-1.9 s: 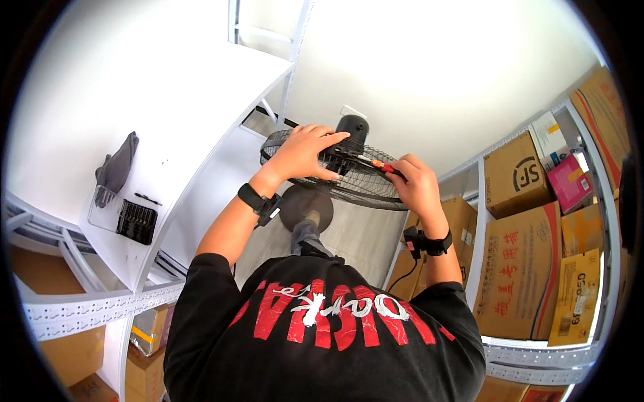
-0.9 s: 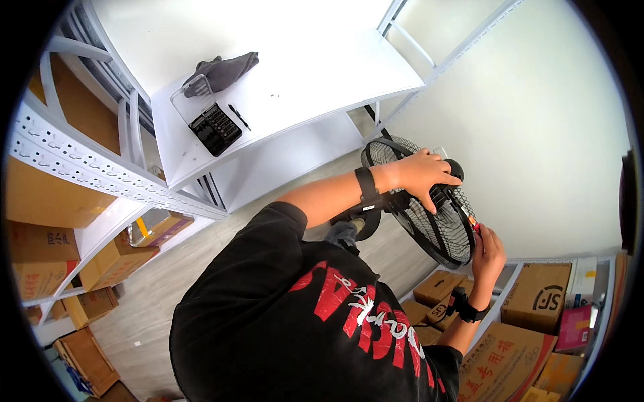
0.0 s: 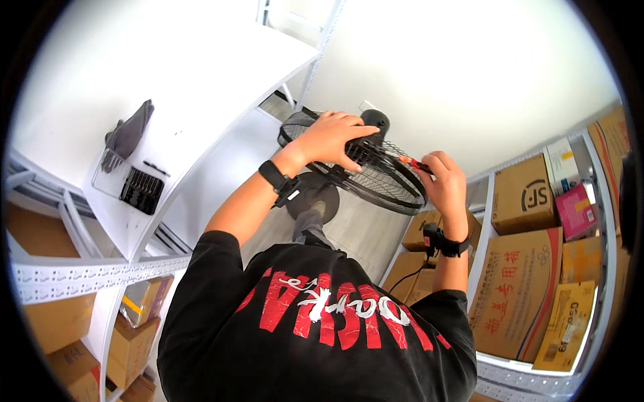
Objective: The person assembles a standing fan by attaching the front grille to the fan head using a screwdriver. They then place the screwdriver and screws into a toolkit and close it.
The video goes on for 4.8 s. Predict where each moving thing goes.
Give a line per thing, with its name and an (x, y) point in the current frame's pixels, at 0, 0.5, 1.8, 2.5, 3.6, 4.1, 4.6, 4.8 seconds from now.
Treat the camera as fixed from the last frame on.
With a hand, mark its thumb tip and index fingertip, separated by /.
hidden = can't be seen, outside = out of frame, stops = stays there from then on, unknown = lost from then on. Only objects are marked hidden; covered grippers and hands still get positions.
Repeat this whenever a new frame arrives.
red and black screwdriver: (411, 162) (405, 163) (407, 162) (404, 164) (416, 154) (436, 110) (438, 118) (440, 123)
black standing fan: (352, 164) (355, 162) (355, 162) (353, 160) (361, 157) (383, 130) stops
left hand: (357, 167)/(376, 130) (354, 165)/(375, 127) (356, 165)/(377, 127) (357, 165)/(377, 126) (376, 162)/(383, 114) (409, 115)/(400, 82) (407, 118)/(405, 86) (405, 125)/(404, 90)
right hand: (416, 169)/(424, 162) (414, 173)/(417, 165) (412, 172)/(415, 162) (410, 172)/(412, 172) (420, 160)/(425, 157) (438, 114)/(439, 118) (437, 127)/(443, 122) (445, 133)/(450, 129)

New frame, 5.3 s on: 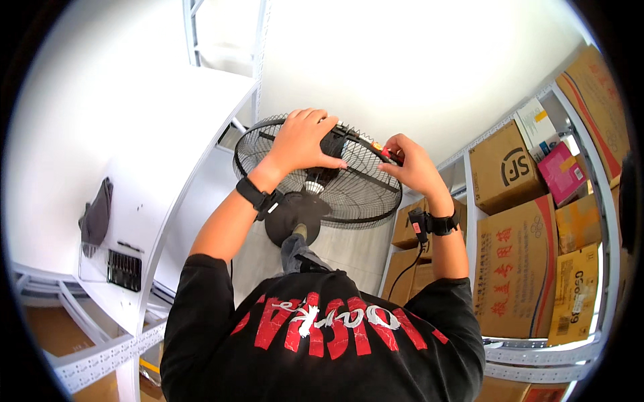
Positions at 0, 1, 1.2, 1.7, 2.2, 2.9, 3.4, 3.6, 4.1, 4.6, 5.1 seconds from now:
red and black screwdriver: (381, 150) (380, 159) (376, 165) (379, 164) (378, 169) (374, 163) (370, 165) (375, 161) (363, 163) stops
black standing fan: (320, 171) (315, 185) (318, 186) stops
left hand: (343, 164)/(335, 120) (340, 175)/(335, 130) (336, 177)/(333, 132) (338, 180)/(334, 134) (336, 181)/(332, 138) (330, 181)/(327, 135) (328, 177)/(326, 133) (330, 179)/(328, 134) (322, 177)/(319, 133) (325, 180)/(322, 135) (327, 179)/(321, 136)
right hand: (386, 158)/(389, 153) (386, 167)/(388, 161) (380, 175)/(383, 171) (386, 170)/(386, 164) (386, 179)/(388, 169) (381, 173)/(387, 167) (377, 176)/(379, 166) (385, 172)/(385, 162) (371, 176)/(375, 166) (372, 180)/(376, 173) (373, 172)/(379, 167)

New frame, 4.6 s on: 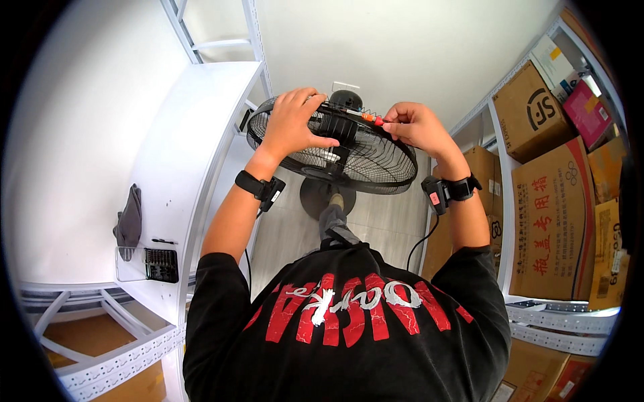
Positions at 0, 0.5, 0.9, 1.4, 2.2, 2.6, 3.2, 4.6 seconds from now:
red and black screwdriver: (373, 120) (375, 115) (375, 117) (374, 121) (377, 125) (374, 123) (423, 221) (187, 282)
black standing fan: (332, 147) (335, 145) (335, 146) (330, 145) (332, 140) (333, 138) (318, 162) (349, 117)
left hand: (336, 140)/(323, 96) (338, 139)/(322, 97) (336, 139)/(318, 98) (334, 142)/(319, 100) (337, 145)/(323, 106) (337, 144)/(319, 105) (336, 181)/(313, 135) (184, 316)/(182, 312)
right hand: (383, 131)/(387, 125) (382, 123)/(387, 117) (380, 126)/(386, 117) (379, 133)/(382, 125) (386, 136)/(386, 127) (380, 132)/(384, 125) (425, 224)/(424, 221) (199, 281)/(186, 280)

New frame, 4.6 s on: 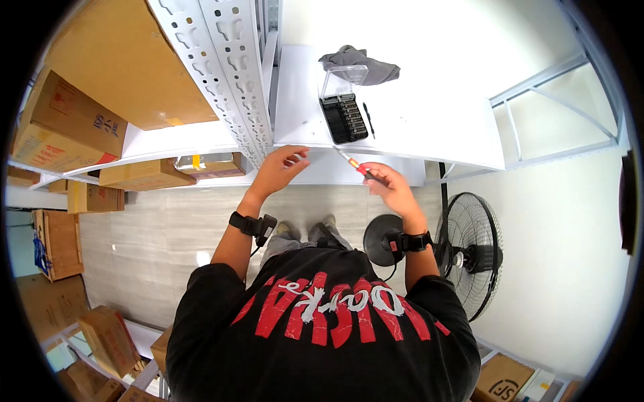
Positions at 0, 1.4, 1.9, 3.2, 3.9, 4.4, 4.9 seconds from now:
red and black screwdriver: (358, 168) (372, 121) (374, 108) (356, 113) (351, 117) stops
left hand: (305, 163)/(306, 157) (353, 131)/(351, 126) (360, 125)/(358, 124) (311, 131)/(309, 130) (303, 130)/(302, 131) stops
right hand: (366, 183)/(360, 167) (363, 125)/(366, 122) (361, 117)/(360, 117) (354, 119)/(358, 117) (353, 121)/(354, 117) unknown

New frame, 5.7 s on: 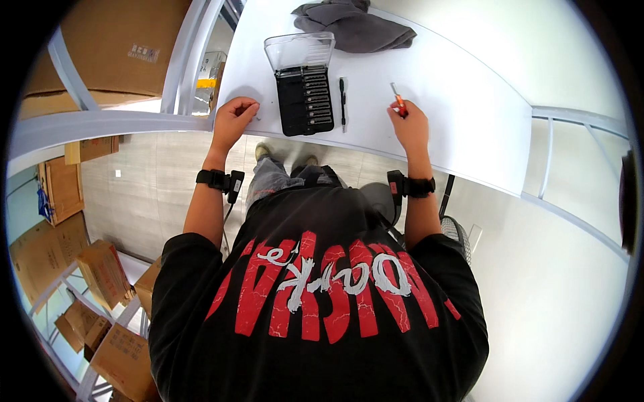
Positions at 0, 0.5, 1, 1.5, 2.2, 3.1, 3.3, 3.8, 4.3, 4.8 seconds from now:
red and black screwdriver: (401, 103) (351, 82) (350, 81) (364, 82) (344, 85) (334, 95) (333, 93) (332, 93) (351, 96) (354, 102)
left hand: (256, 106)/(256, 105) (256, 105)/(256, 104) (253, 108)/(255, 101) (258, 118)/(258, 96) (261, 110)/(262, 108) (262, 104)/(262, 100) (279, 102)/(280, 97) (299, 110)/(302, 105) (297, 113)/(302, 108) (266, 98)/(267, 91)
right hand: (385, 110)/(390, 109) (348, 95)/(353, 95) (353, 97)/(360, 95) (350, 95)/(356, 96) (333, 94)/(335, 91) (327, 101)/(329, 95) (326, 101)/(330, 96) (326, 102)/(330, 97) (336, 104)/(337, 100) (338, 108)/(339, 106)

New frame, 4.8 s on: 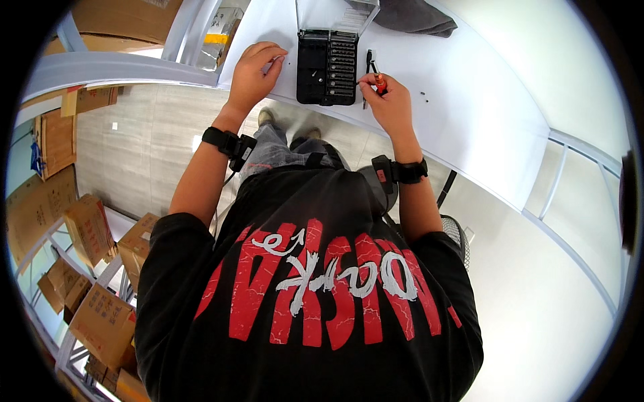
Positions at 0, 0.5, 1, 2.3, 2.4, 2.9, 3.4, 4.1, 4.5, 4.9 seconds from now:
red and black screwdriver: (379, 81) (363, 87) (414, 88) (423, 85) (421, 84) (427, 87) (310, 50) (428, 87) stops
left hand: (283, 59)/(286, 52) (282, 60)/(281, 51) (282, 61)/(280, 52) (280, 61)/(280, 54) (281, 62)/(280, 55) (282, 62)/(282, 54) (288, 68)/(290, 59) (289, 67)/(289, 64) (290, 70)/(290, 65) (292, 72)/(293, 67)
right hand: (362, 84)/(362, 82) (358, 89)/(359, 85) (401, 91)/(406, 82) (420, 97)/(424, 95) (421, 97)/(424, 95) (423, 97)/(427, 98) (322, 55)/(322, 51) (414, 94)/(423, 96) (423, 103)/(430, 101) (426, 102)/(429, 102)

